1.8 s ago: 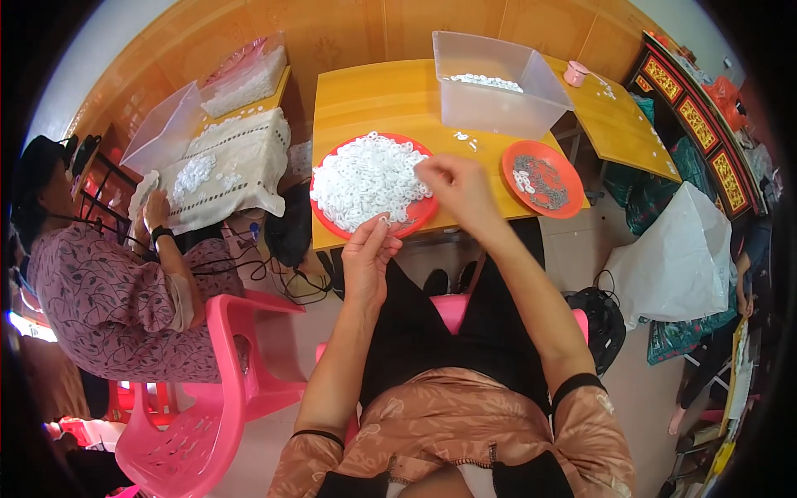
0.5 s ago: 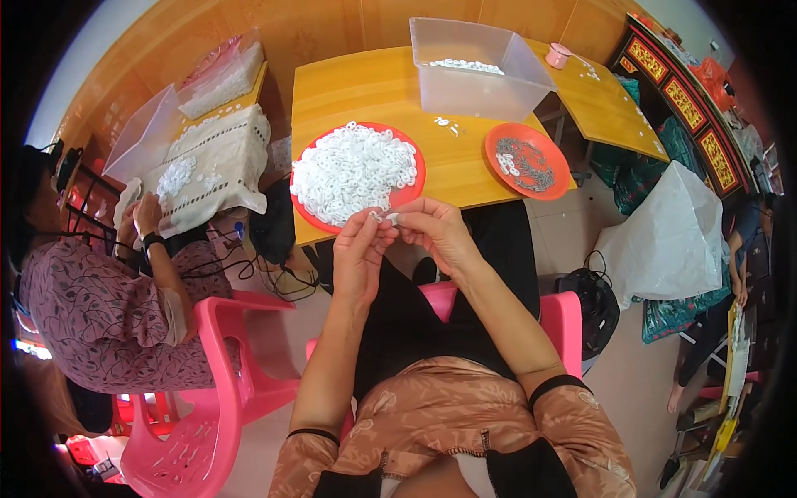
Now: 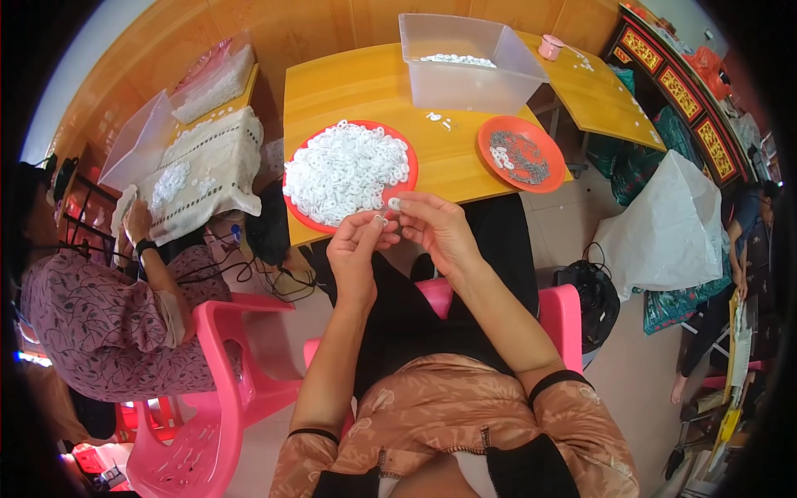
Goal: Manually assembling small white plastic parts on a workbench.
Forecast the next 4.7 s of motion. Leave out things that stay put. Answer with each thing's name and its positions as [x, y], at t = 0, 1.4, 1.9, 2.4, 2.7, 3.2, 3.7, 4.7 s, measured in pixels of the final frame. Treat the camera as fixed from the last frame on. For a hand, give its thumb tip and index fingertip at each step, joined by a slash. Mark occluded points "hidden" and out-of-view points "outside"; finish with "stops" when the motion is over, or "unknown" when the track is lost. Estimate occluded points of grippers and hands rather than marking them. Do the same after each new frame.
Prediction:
small white plastic cover piece: [395, 203] [389, 219] [378, 226] [379, 223] [380, 223] [383, 232] [383, 228] hidden
left hand: [379, 221]/[381, 213] [388, 227]/[384, 224] [379, 230]/[390, 211] [379, 227]/[388, 209] [373, 226]/[390, 210] [375, 231]/[399, 215] [371, 229]/[395, 213] [450, 260]/[454, 262]
right hand: [410, 204]/[402, 198] [403, 222]/[395, 213] [396, 229]/[406, 212] [394, 222]/[390, 241] [390, 234]/[391, 237] [389, 245]/[396, 228] [388, 240]/[400, 236] [417, 125]/[422, 126]

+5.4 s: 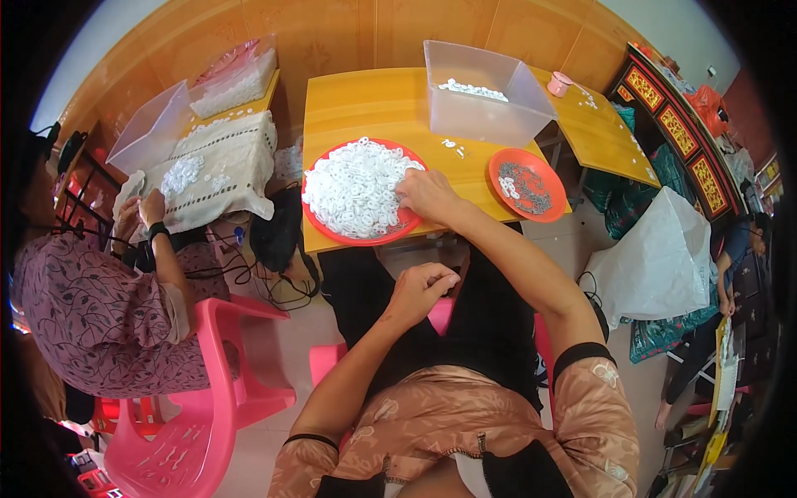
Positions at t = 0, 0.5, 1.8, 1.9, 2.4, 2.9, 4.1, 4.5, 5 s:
small white plastic part: hidden hidden [426, 260] [429, 261] [423, 255] [417, 253] stops
left hand: [455, 280]/[454, 281] [453, 279]/[453, 280] [424, 259]/[423, 252] [428, 261]/[429, 256] [423, 254]/[427, 243] [418, 251]/[419, 242] stops
right hand: [408, 201]/[410, 195] [404, 193]/[408, 193] [408, 207]/[411, 203] [408, 209]/[408, 206] [408, 209]/[409, 206] [409, 217]/[410, 204] [432, 247]/[427, 229] [433, 246]/[428, 226] [432, 247]/[440, 238]

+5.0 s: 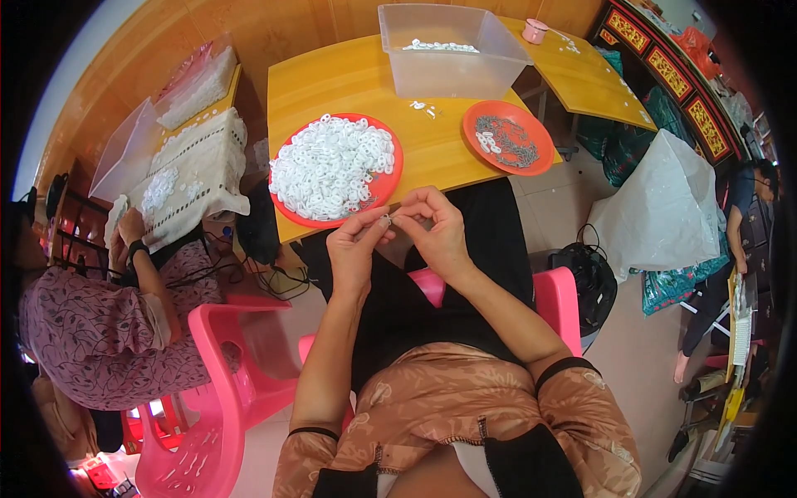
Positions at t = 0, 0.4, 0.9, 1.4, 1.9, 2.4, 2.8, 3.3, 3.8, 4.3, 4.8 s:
small white plastic part: [386, 219] [392, 220] [389, 220] [383, 216] [377, 211] stops
small white plastic cover piece: hidden hidden hidden hidden [352, 144] [376, 198] [384, 199] [381, 203] stops
right hand: [403, 216]/[410, 205] [404, 218]/[419, 213] [404, 197]/[404, 188] [357, 157]/[360, 156] [363, 151]/[358, 147] [387, 196]/[375, 188] [394, 198]/[381, 186] [390, 202]/[380, 190] [388, 207]/[381, 197] [390, 207]/[380, 196] [392, 205]/[396, 191]

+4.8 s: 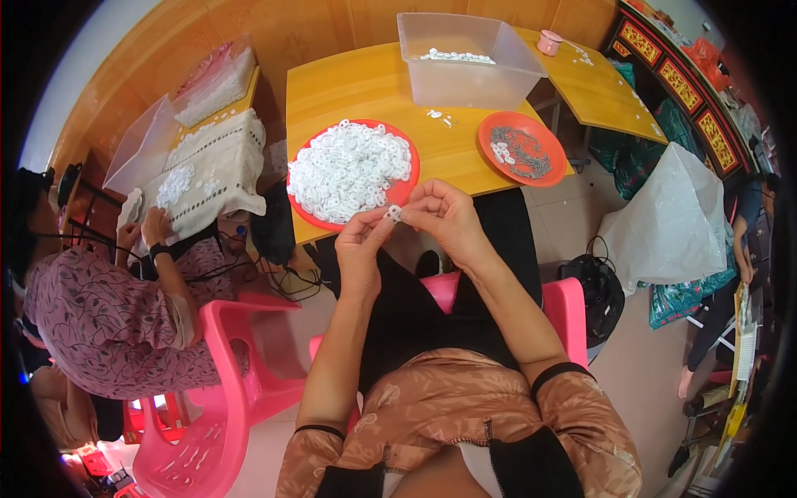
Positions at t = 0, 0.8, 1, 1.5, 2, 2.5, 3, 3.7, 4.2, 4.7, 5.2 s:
small white plastic part: [392, 215] [386, 223] [392, 223] [382, 223] [380, 223] [381, 210] [401, 208] [473, 130] [541, 73] outside hidden
small white plastic cover piece: [395, 213] [386, 222] [392, 222] [382, 223] [380, 223] [381, 210] [401, 208] [473, 130] [541, 73] outside hidden
left hand: [390, 221]/[388, 209] [390, 228]/[397, 208] [394, 227]/[399, 206] [375, 224]/[392, 206] [370, 224]/[389, 209] [379, 214]/[390, 200] [404, 212]/[414, 201] [439, 243]/[447, 244] [468, 273]/[463, 276] [444, 291]/[440, 291] [441, 291]/[437, 290]
right hand: [409, 213]/[413, 199] [401, 220]/[403, 228] [402, 218]/[404, 236] [391, 239]/[397, 222] [385, 239]/[394, 221] [398, 212]/[392, 227] [415, 205]/[404, 221] [486, 123]/[470, 132] [549, 77]/[527, 71] outside/[541, 1] [403, 172]/[409, 171]

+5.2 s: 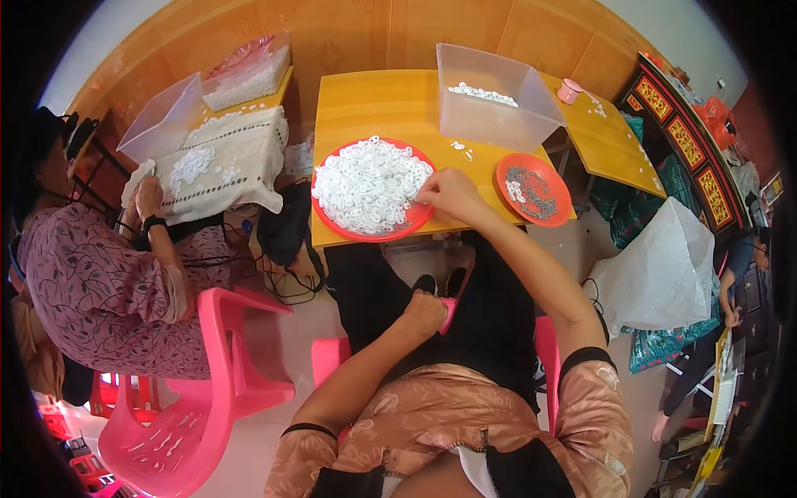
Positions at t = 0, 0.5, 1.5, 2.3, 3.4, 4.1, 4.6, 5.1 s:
small white plastic part: hidden hidden [370, 216] hidden [404, 224] [412, 231] stops
left hand: [439, 314]/[435, 312] [449, 285]/[442, 283] [374, 219]/[372, 210] unknown
right hand: [423, 195]/[428, 195] [415, 201]/[421, 199] [411, 220]/[419, 207] [417, 202]/[419, 199] [424, 226]/[429, 221] [431, 238]/[436, 231] [432, 241]/[436, 232] [432, 247]/[436, 241]

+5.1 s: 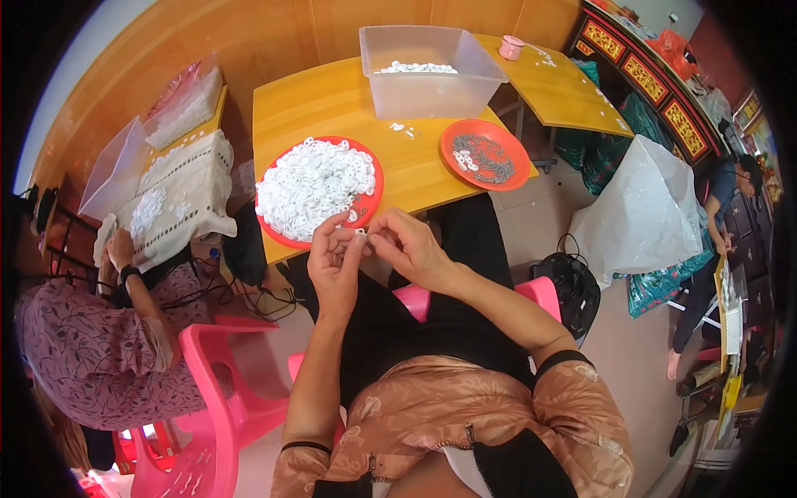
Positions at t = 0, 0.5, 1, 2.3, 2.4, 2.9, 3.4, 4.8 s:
small white plastic part: [360, 232] [372, 235] [377, 238] [378, 239] [378, 240] [373, 239] hidden [379, 240]
tiny metal spring: [366, 232] [375, 230] hidden hidden hidden [376, 236] [378, 231] [384, 239]
left hand: [363, 237]/[355, 218] [370, 239]/[371, 227] stops
right hand: [378, 241]/[382, 233] [385, 238]/[379, 237] [392, 235]/[386, 235] [390, 242]/[388, 243] [390, 242]/[388, 244] [389, 242]/[383, 241] [398, 228]/[393, 227] [396, 242]/[404, 229]

